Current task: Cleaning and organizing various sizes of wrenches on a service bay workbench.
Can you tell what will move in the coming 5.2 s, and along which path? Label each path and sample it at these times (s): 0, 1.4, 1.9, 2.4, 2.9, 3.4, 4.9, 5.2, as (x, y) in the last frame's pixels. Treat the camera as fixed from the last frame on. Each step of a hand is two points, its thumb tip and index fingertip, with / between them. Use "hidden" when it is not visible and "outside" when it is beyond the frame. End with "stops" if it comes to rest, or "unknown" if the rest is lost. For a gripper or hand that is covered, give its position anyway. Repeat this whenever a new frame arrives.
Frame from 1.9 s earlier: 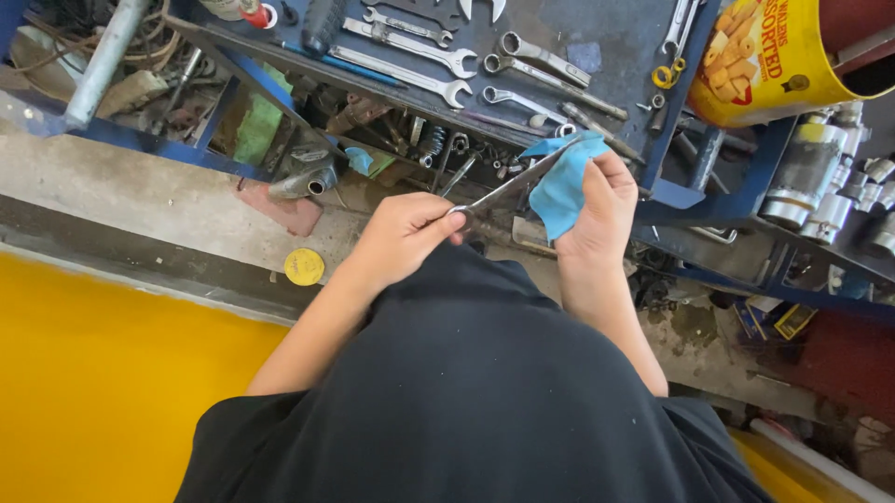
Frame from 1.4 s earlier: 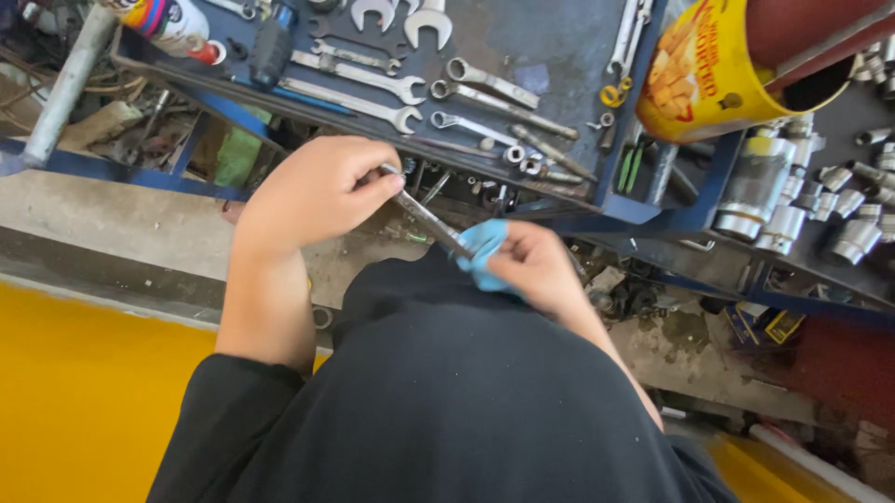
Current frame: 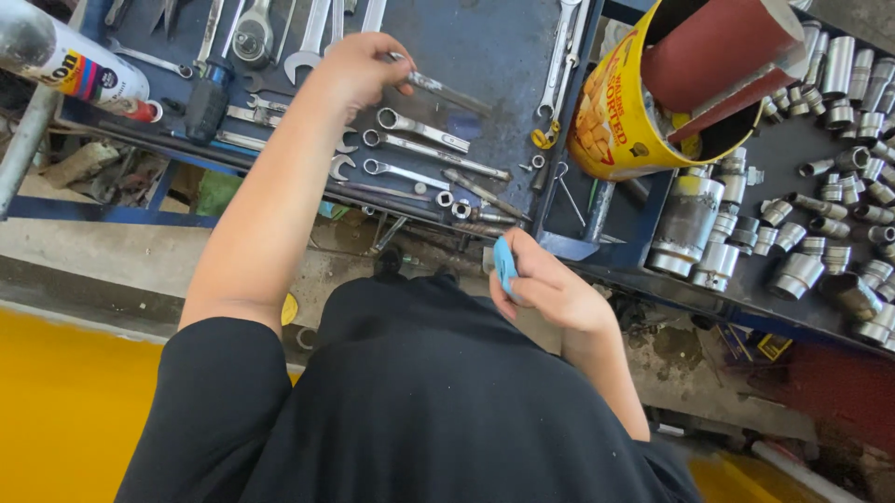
blue cleaning cloth: (505, 265) (462, 274) (460, 280) (458, 281) (455, 282) (454, 279) (485, 270) (487, 270)
dark flat-handled open-end wrench: (429, 85) (440, 101) (458, 104) (460, 99) (458, 98) (460, 99) (452, 111) (454, 100)
left hand: (409, 65)/(411, 63) (408, 76)/(415, 53) (449, 95)/(448, 87) (447, 95)/(447, 83) (446, 96)/(452, 89) (447, 91)/(451, 84) (422, 103)/(438, 95) (440, 78)/(448, 74)
right hand: (511, 288)/(502, 270) (465, 295)/(461, 284) (462, 301)/(456, 289) (460, 301)/(455, 292) (455, 300)/(450, 292) (453, 298)/(449, 288) (478, 262)/(481, 270) (479, 261)/(482, 268)

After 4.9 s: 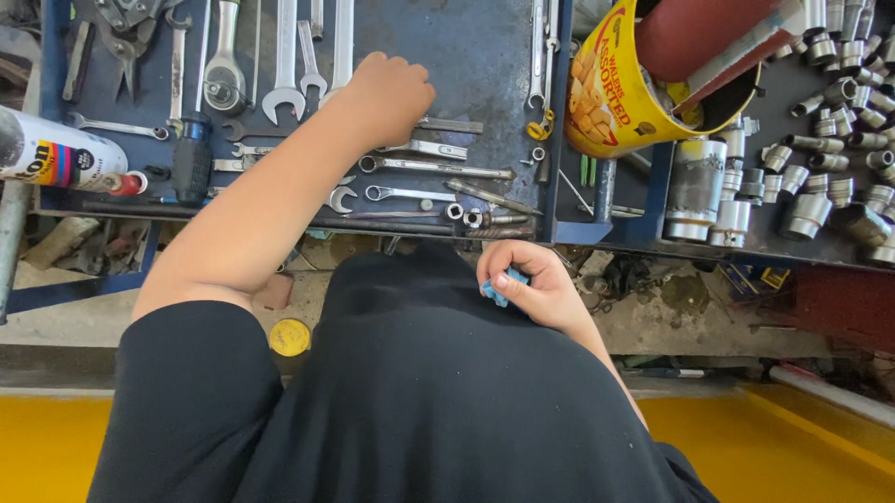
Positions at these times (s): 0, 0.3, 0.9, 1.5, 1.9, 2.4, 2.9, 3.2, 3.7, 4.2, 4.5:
blue cleaning cloth: (501, 286) (502, 286) (503, 291) (503, 291) (501, 293) (498, 292) (497, 291) (497, 291) (501, 292) (510, 287) (528, 276)
dark flat-handled open-end wrench: (432, 123) (432, 111) (433, 85) (417, 14) hidden hidden hidden hidden (387, 40) (378, 30) (378, 30)
left hand: (401, 120)/(416, 109) (413, 91)/(421, 86) (422, 58)/(420, 60) (451, 87)/(440, 48) (406, 70)/(406, 30) (406, 78)/(398, 42) (396, 61)/(390, 26) (390, 65)/(389, 20) (386, 66)/(383, 21) (516, 63)/(510, 41) (539, 71)/(539, 63)
right hand: (493, 280)/(496, 286) (494, 279)/(497, 283) (500, 273)/(502, 283) (502, 269)/(504, 281) (497, 272)/(500, 282) (495, 269)/(499, 279) (494, 267)/(498, 277) (496, 267)/(499, 278) (499, 267)/(501, 277) (508, 264)/(508, 276) (528, 256)/(528, 267)

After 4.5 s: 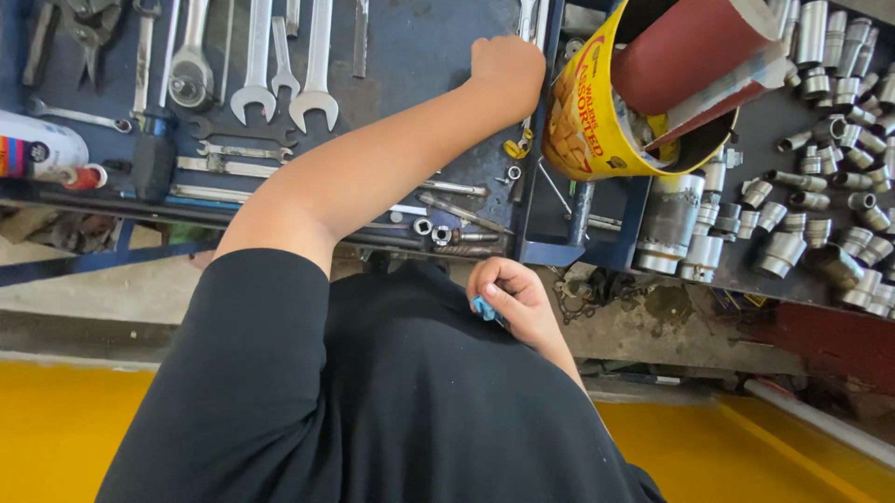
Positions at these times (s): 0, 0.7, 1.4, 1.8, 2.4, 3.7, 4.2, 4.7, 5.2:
blue cleaning cloth: (484, 307) (526, 303) (487, 298) (426, 325) (362, 354) (260, 403) (279, 419) (373, 356) (435, 319)
large silver combination wrench: (526, 24) (511, 62) (437, 263) (372, 300) (284, 331) (105, 458) (132, 470) (262, 413) (378, 379)
left hand: (522, 87)/(523, 79) (496, 79)/(486, 94) (430, 281)/(438, 277) (415, 317)/(398, 291) (346, 334)/(330, 310) (213, 403)/(193, 387) (228, 407)/(212, 382) (288, 363)/(303, 358) (367, 362)/(372, 350)
right hand: (485, 288)/(485, 298) (543, 275)/(521, 293) (518, 294)/(499, 289) (445, 318)/(438, 312) (408, 328)/(377, 325) (295, 392)/(284, 377) (334, 411)/(304, 387) (382, 355)/(371, 331) (446, 296)/(438, 296)

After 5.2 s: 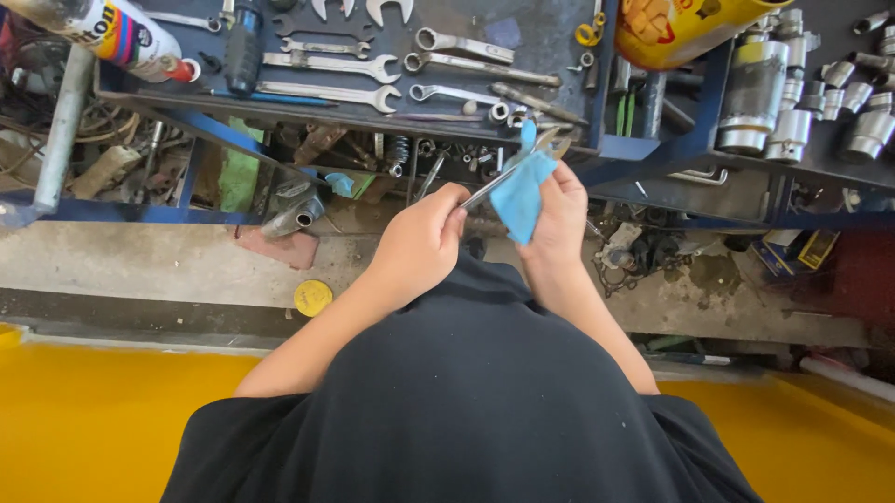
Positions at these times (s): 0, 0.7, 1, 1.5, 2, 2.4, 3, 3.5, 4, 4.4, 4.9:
blue cleaning cloth: (522, 189) (589, 159) (576, 193) (601, 187) (566, 196) (561, 212) (563, 173) (531, 183) (458, 198) (452, 196) (459, 162)
large silver combination wrench: (501, 176) (555, 157) (523, 188) (529, 182) (500, 208) (507, 209) (571, 153) (553, 139) (426, 128) (374, 73) (409, 73)
left hand: (464, 212)/(468, 203) (516, 181)/(517, 175) (492, 191)/(493, 187) (494, 185)/(505, 185) (468, 203)/(471, 208) (475, 211)/(473, 215) (529, 181)/(534, 180) (498, 177)/(480, 138) (414, 96)/(431, 98) (351, 29)/(373, 33) (370, 11)/(395, 14)
right hand: (533, 162)/(525, 161) (604, 136)/(596, 130) (591, 187)/(578, 174) (600, 182)/(597, 176) (567, 202)/(559, 192) (567, 196)/(564, 195) (578, 160)/(567, 158) (539, 177)/(527, 174) (461, 194)/(452, 192) (456, 186)/(448, 183) (463, 152)/(456, 142)

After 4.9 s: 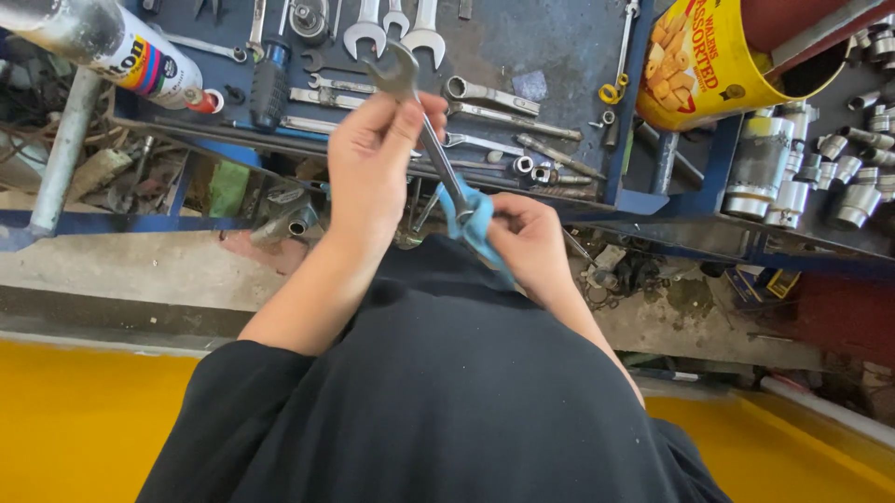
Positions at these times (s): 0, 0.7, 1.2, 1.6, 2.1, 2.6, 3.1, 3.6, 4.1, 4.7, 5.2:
blue cleaning cloth: (474, 228) (489, 237) (486, 250) (493, 244) (524, 191) (552, 114) (512, 70) hidden hidden (537, 10) (621, 211)
large silver combination wrench: (435, 148) (431, 159) (432, 150) (493, 120) (516, 26) outside outside outside outside outside outside
left hand: (409, 103)/(432, 102) (379, 119)/(397, 114) (406, 100)/(425, 102) (492, 116)/(497, 85) (514, 60)/(513, 33) (512, 24)/outside (501, 23)/outside (483, 68)/(480, 53) (388, 132)/(397, 127) (406, 120)/(416, 115) (564, 132)/(558, 127)
right hand: (479, 220)/(471, 207) (481, 227)/(478, 227) (482, 238)/(471, 239) (494, 216)/(483, 218) (533, 172)/(522, 170) (543, 77)/(544, 57) (499, 49)/(511, 8) (502, 10)/(521, 14) (503, 0)/(517, 7) outside/(536, 12) (619, 177)/(619, 167)

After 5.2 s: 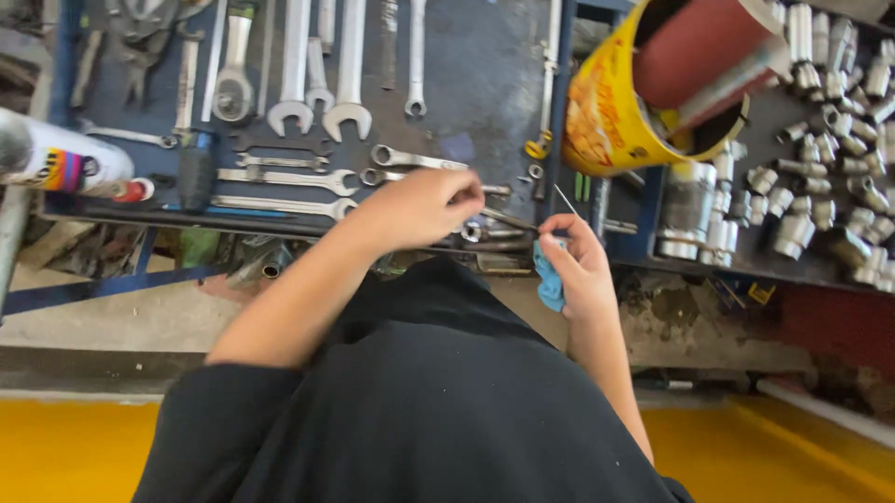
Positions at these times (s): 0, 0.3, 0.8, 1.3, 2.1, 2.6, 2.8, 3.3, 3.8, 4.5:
blue cleaning cloth: (550, 274) (560, 261) (571, 266) (572, 266) (493, 303) (417, 279) (355, 322) (270, 351) (297, 333) (322, 349)
small silver combination wrench: (554, 28) (554, 28) (554, 28) (550, 26) (515, 256) (396, 298) (356, 295) (228, 318) (234, 333) (282, 359)
left hand: (480, 206)/(477, 197) (524, 113)/(520, 104) (539, 67)/(535, 44) (535, 63)/(526, 72) (478, 318)/(465, 310) (362, 346)/(351, 342) (321, 356)/(303, 346) (221, 304)/(220, 303) (236, 336)/(232, 336) (274, 359)/(268, 361)
right hand: (543, 240)/(545, 229) (584, 230)/(568, 230) (575, 235)/(567, 237) (579, 234)/(565, 236) (499, 292)/(485, 277) (421, 283)/(413, 271) (364, 311)/(357, 308) (269, 357)/(266, 348) (302, 329)/(287, 321) (321, 345)/(320, 340)

